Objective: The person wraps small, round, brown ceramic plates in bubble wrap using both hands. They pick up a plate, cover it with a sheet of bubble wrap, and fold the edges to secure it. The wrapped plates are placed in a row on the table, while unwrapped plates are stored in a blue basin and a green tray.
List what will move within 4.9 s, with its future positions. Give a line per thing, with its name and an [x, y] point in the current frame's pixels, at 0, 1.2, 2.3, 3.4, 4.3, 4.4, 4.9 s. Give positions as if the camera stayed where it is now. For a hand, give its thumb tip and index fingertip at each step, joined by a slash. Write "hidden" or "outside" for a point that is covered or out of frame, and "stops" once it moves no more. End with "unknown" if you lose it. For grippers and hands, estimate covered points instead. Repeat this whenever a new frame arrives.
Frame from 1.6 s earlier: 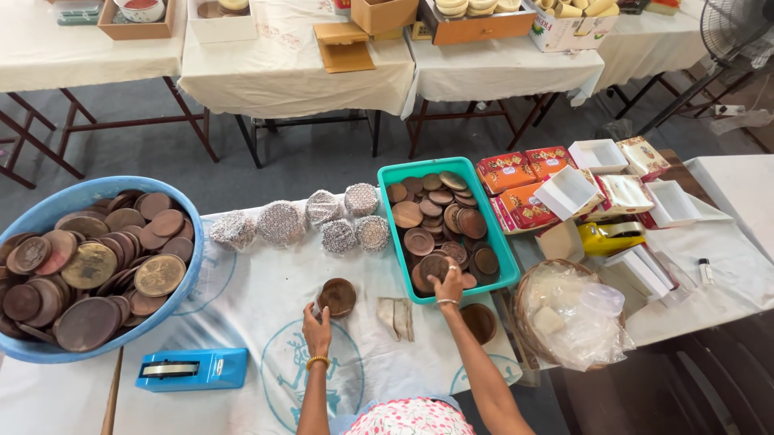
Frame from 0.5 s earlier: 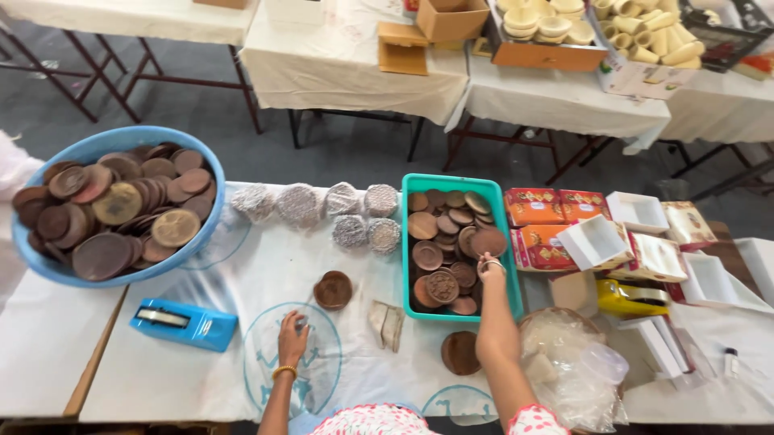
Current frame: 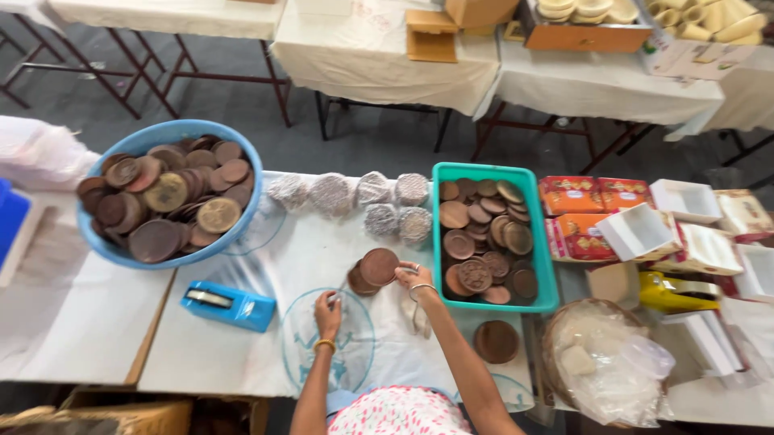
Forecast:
bunch of small brown plates: hidden hidden hidden [515, 277] [369, 285] [365, 278] [364, 273]
left hand: [337, 298]/[333, 289] [332, 302]/[329, 295] [330, 305]/[328, 300] [328, 296]/[325, 289] [360, 288]/[360, 279] [353, 282]/[352, 275] [335, 282]/[336, 276]
right hand: [397, 268]/[398, 262] [515, 266]/[533, 256] [473, 259]/[495, 249] [497, 276]/[506, 269] [365, 307]/[367, 259] [365, 299]/[364, 256] [369, 292]/[366, 251]

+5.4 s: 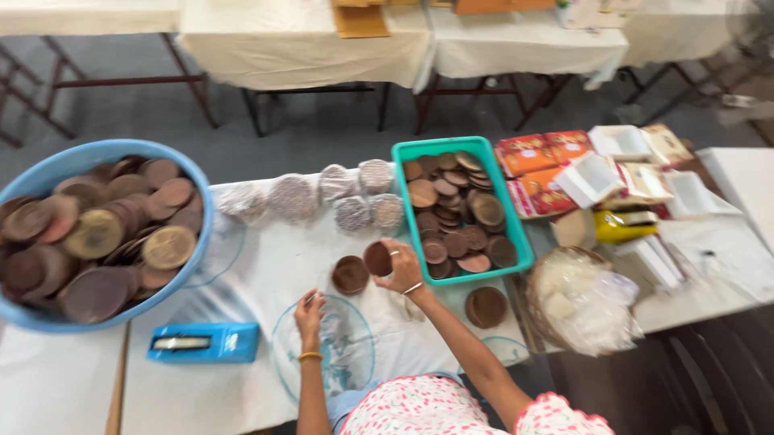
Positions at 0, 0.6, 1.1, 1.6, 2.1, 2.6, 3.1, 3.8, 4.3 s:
patterned brown plate: hidden hidden hidden hidden [435, 237] [420, 254] [391, 258] [354, 263] [352, 262]
bunch of small brown plates: [379, 259] [505, 245] [503, 241] [427, 252] [459, 239] [465, 232] [393, 258] [422, 260] [442, 273]
left hand: [316, 295]/[315, 289] [331, 293]/[331, 288] [328, 289]/[327, 284] [401, 254]/[402, 237] [424, 219]/[446, 225] [395, 231]/[429, 231] [356, 242]/[396, 243] [346, 254]/[337, 252] [373, 266]/[342, 253]
right hand: [372, 282]/[379, 241] [490, 253]/[529, 230] [499, 263]/[505, 225] [421, 271]/[424, 223] [441, 258]/[469, 220] [442, 248]/[460, 213] [378, 286]/[401, 229] [406, 268]/[422, 247] [426, 277]/[442, 259]

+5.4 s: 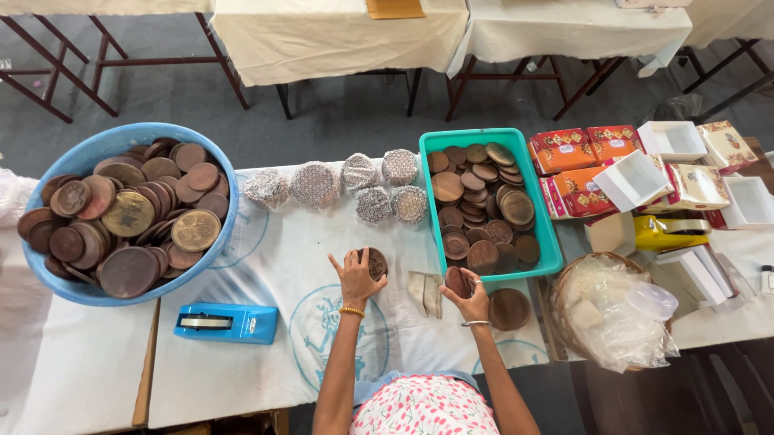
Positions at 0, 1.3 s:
bunch of small brown plates: [458, 282] [416, 303]
left hand: [384, 277]/[365, 248] [403, 319]/[410, 278]
right hand: [442, 288]/[463, 269] [405, 320]/[422, 281]

